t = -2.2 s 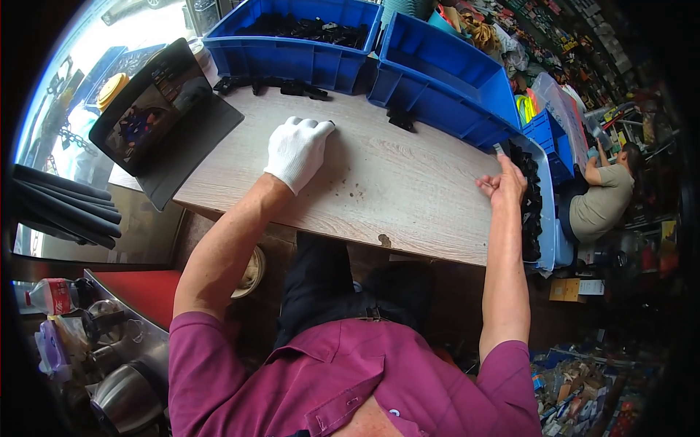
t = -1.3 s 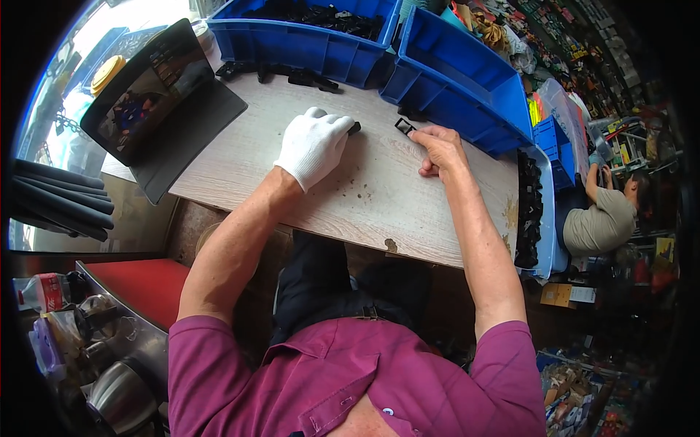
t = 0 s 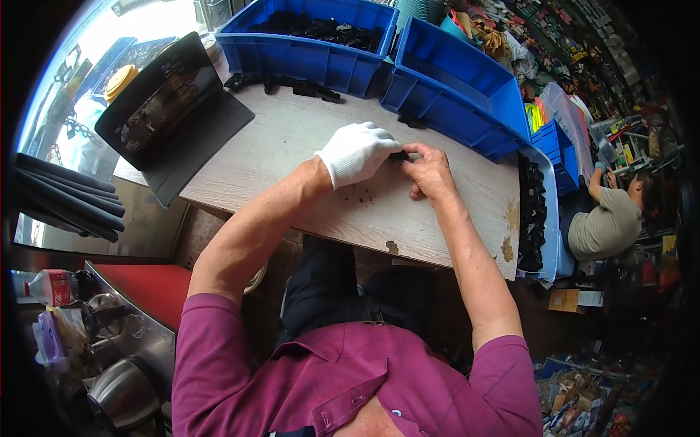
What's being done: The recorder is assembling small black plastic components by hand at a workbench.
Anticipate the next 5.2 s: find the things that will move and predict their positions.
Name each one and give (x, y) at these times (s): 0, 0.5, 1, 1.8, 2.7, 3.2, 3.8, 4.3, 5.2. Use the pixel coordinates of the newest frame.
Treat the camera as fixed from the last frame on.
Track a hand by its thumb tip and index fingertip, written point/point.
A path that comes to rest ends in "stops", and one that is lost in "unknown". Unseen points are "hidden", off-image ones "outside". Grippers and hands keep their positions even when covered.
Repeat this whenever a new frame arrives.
black plastic frame piece: (411, 121) (411, 121) (411, 121) (411, 121) (412, 121) (407, 128) (389, 154) (405, 160) (408, 162)
small black plastic insert: (330, 96) (330, 96) (330, 96) (328, 121) (357, 138) (357, 138) (375, 144) (394, 159) (403, 161)
left hand: (383, 151)/(397, 145) (387, 157)/(402, 151) (380, 145)/(389, 135) (325, 135)/(332, 130) (347, 141)/(345, 141) (347, 141)/(347, 141) (363, 147)/(372, 136) (382, 153)/(398, 149) (382, 168)/(398, 156)
right hand: (402, 164)/(399, 151) (403, 168)/(399, 152) (398, 165)/(401, 156) (478, 164)/(482, 166) (410, 124)/(423, 122) (408, 137)/(418, 135) (394, 166)/(397, 156) (397, 168)/(397, 156) (399, 170)/(396, 156)

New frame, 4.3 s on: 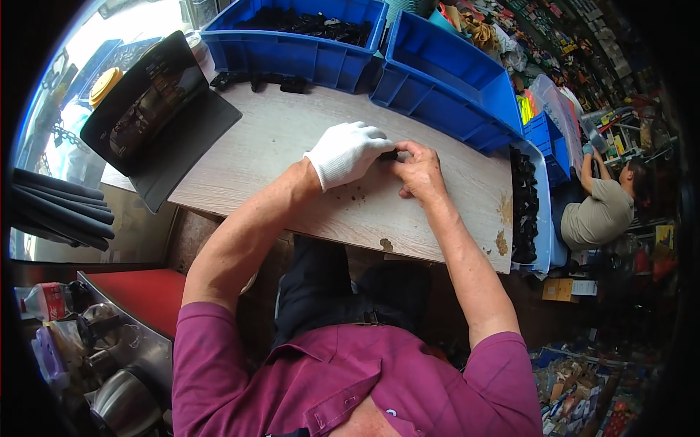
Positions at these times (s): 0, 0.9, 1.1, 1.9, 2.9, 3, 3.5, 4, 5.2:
black plastic frame piece: (398, 156) (401, 157) (400, 160) (546, 187) hidden hidden hidden hidden hidden
left hand: (374, 149)/(390, 144) (375, 164)/(390, 152) (371, 170)/(386, 156) (364, 160)/(369, 150) (458, 281)/(467, 263) (483, 330)/(497, 308) outside/(552, 430) outside/(564, 409) (552, 418)/(557, 386)
right hand: (390, 164)/(389, 151) (392, 166)/(388, 152) (389, 169)/(387, 153) (534, 175)/(536, 180) (483, 192)/(483, 190) (484, 193)/(484, 192) (490, 196)/(490, 195) stops

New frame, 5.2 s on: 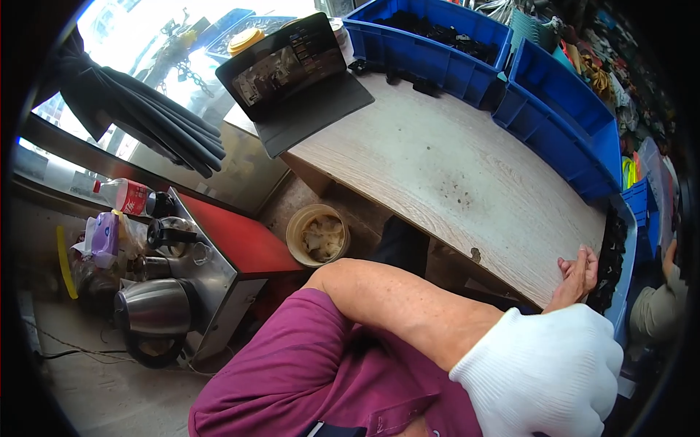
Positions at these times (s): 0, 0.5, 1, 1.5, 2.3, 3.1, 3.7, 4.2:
bunch of black plastic parts: (394, 76) (394, 76) (408, 82) (423, 90) (423, 91) (429, 101) (433, 104) (429, 99)
left hand: outside (583, 327)/(599, 289) (406, 73)/(382, 60) (417, 94)/(409, 80) (412, 90)/(401, 84) (449, 118)/(446, 103) (450, 120)/(449, 108) (440, 113)/(446, 103)

